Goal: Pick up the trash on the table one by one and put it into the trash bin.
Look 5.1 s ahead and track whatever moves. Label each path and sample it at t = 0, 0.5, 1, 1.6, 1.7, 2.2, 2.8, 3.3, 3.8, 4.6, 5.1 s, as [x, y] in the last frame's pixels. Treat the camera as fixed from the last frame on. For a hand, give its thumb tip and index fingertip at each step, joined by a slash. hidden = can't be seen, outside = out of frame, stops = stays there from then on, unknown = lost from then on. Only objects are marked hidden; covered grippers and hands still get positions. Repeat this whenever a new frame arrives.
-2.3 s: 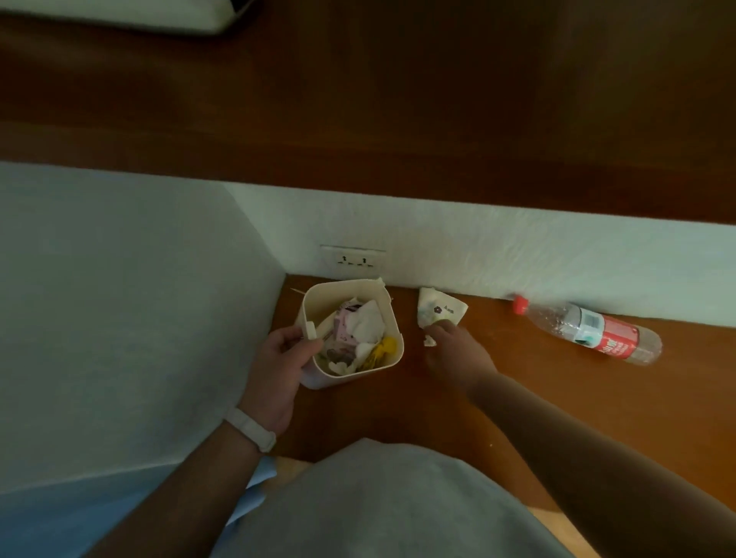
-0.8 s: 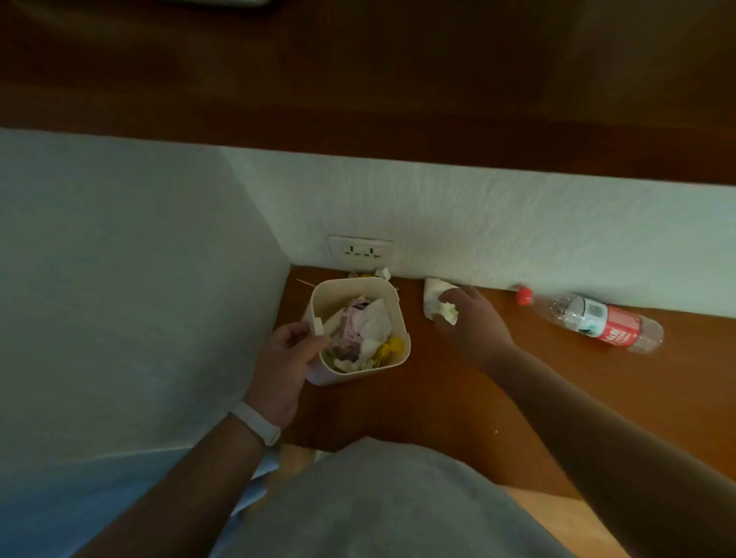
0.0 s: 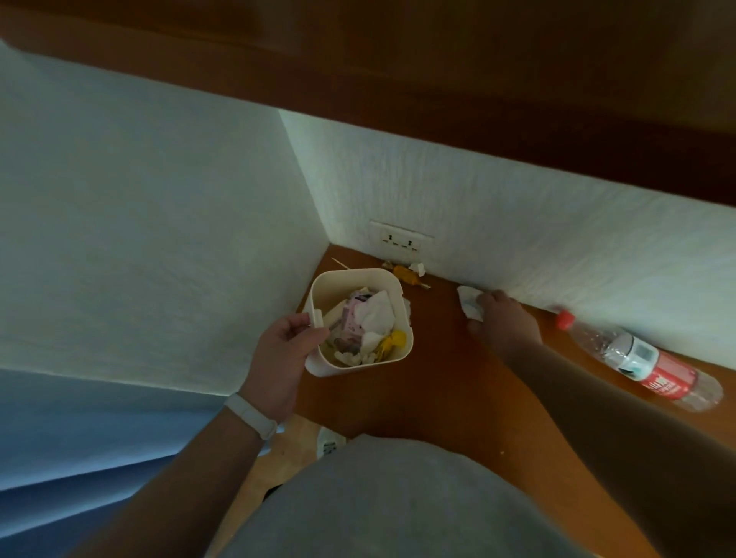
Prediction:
small cream trash bin: [359, 321] [378, 314] [362, 305] [314, 333] [310, 338] [326, 336] [352, 324] [327, 341] [330, 346] [371, 322] [342, 333]
white printed wrapper: [470, 303] [422, 302] [360, 332] [316, 368] [312, 372] [327, 365] [346, 350] [330, 375] [332, 380] [367, 350] [341, 368]
white tissue: hidden hidden hidden [388, 296] [386, 294] [385, 293] [365, 326] [338, 346] [342, 353] [383, 331] [354, 341]
small white tissue wad: [417, 269] [417, 269] [417, 269] [417, 269] [417, 269] [417, 269] [417, 269] hidden hidden [398, 331] hidden
left hand: [322, 332]/[320, 321] [344, 317]/[342, 305] [333, 310]/[331, 298] [282, 349]/[279, 341] [276, 356]/[276, 347] [293, 345]/[292, 336] [316, 328]/[320, 319] [295, 359]/[292, 352] [299, 366]/[293, 355] [340, 328]/[338, 314] [308, 347]/[306, 336]
right hand: [470, 321]/[478, 301] [443, 310]/[438, 298] [386, 341]/[386, 304] [394, 324]/[397, 292] [392, 323]/[390, 297] [395, 308]/[390, 300] [392, 313]/[397, 293] [405, 295]/[407, 270] [424, 300]/[423, 292] [401, 336]/[391, 324] [402, 281]/[409, 282]

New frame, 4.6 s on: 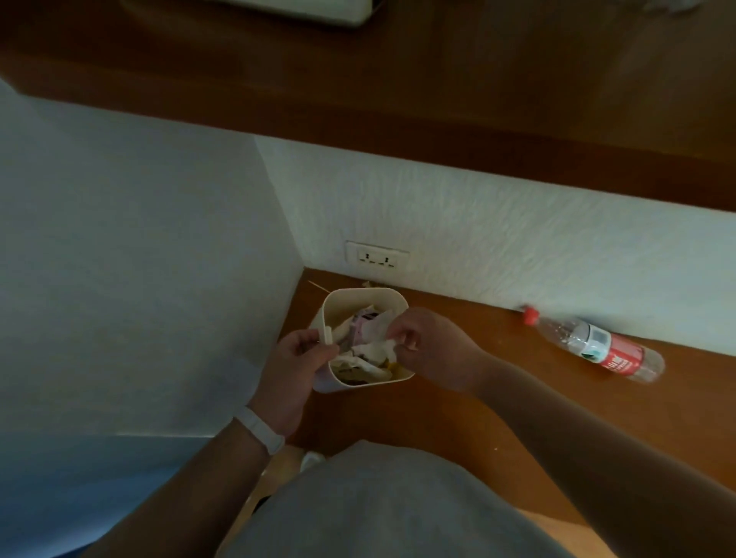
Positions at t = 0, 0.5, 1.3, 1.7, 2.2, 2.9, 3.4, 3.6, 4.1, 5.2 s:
small cream trash bin: [362, 339] [336, 353] [335, 355] [358, 337] [334, 356] [309, 373] [343, 355] [354, 345] [356, 324] [381, 347]
white printed wrapper: [359, 368] [335, 389] [333, 386] [357, 365] [334, 387] [312, 407] [339, 383] [351, 371] [353, 350] [372, 373]
white tissue: [375, 346] [349, 360] [349, 360] hidden hidden hidden hidden hidden hidden hidden
orange snack wrapper: [379, 293] [379, 294] [374, 294] [379, 336] [361, 362] [338, 376] [369, 363] [380, 352] [381, 333] [388, 351]
wooden skewer with white tissue: [319, 286] [319, 286] [319, 286] [319, 286] [319, 286] [350, 328] [396, 310] [434, 319] [460, 378] [464, 434]
left hand: [333, 349]/[328, 336] [306, 372]/[299, 362] [307, 369]/[300, 358] [331, 347]/[328, 336] [304, 372]/[300, 363] [277, 400]/[276, 389] [315, 363]/[308, 353] [328, 349]/[320, 340] [333, 331]/[327, 322] [349, 355]/[349, 343]
right hand: [395, 349]/[385, 338] [382, 298]/[388, 297] [382, 310]/[383, 307] [390, 341]/[386, 321] [385, 306]/[384, 309] [379, 324]/[378, 323] [433, 304]/[433, 308] [473, 300]/[473, 307] [490, 323]/[480, 328] [433, 387]/[421, 347]

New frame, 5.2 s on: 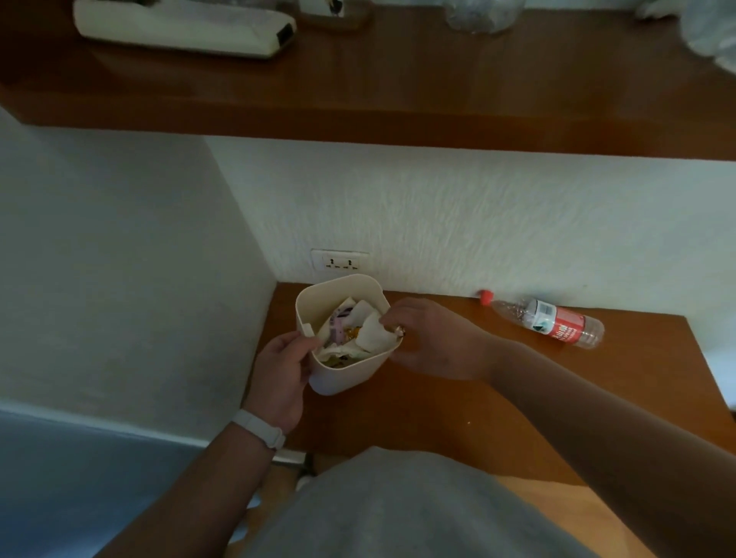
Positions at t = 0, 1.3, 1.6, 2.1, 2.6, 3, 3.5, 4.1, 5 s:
small cream trash bin: [345, 331] [442, 318] [451, 317] [458, 314] [461, 317] [488, 335] [547, 347] [711, 337] [706, 312]
white printed wrapper: [339, 356] [434, 341] [442, 341] [456, 341] [445, 334] [472, 350] [531, 363] [697, 356] [690, 329]
orange snack wrapper: [351, 334] [445, 321] [454, 320] hidden hidden hidden hidden hidden hidden
wooden skewer with white tissue: [375, 336] [521, 311] [534, 313] hidden hidden hidden hidden hidden hidden
plastic bottle with red label: [546, 320] [545, 288] [532, 294] [472, 302] [486, 297] [513, 327] [579, 341] outside outside
left hand: [315, 341]/[317, 332] [417, 320]/[412, 316] [427, 318]/[421, 311] [440, 321]/[430, 309] [429, 313]/[427, 306] [457, 326]/[456, 320] [514, 339]/[512, 332] [672, 337]/[659, 329] [661, 311]/[669, 311]
right hand: [389, 355]/[376, 323] [546, 322]/[550, 282] [540, 324]/[530, 275] [461, 313]/[474, 291] [540, 296]/[531, 294] [537, 357]/[542, 343] [582, 371]/[606, 356] outside outside

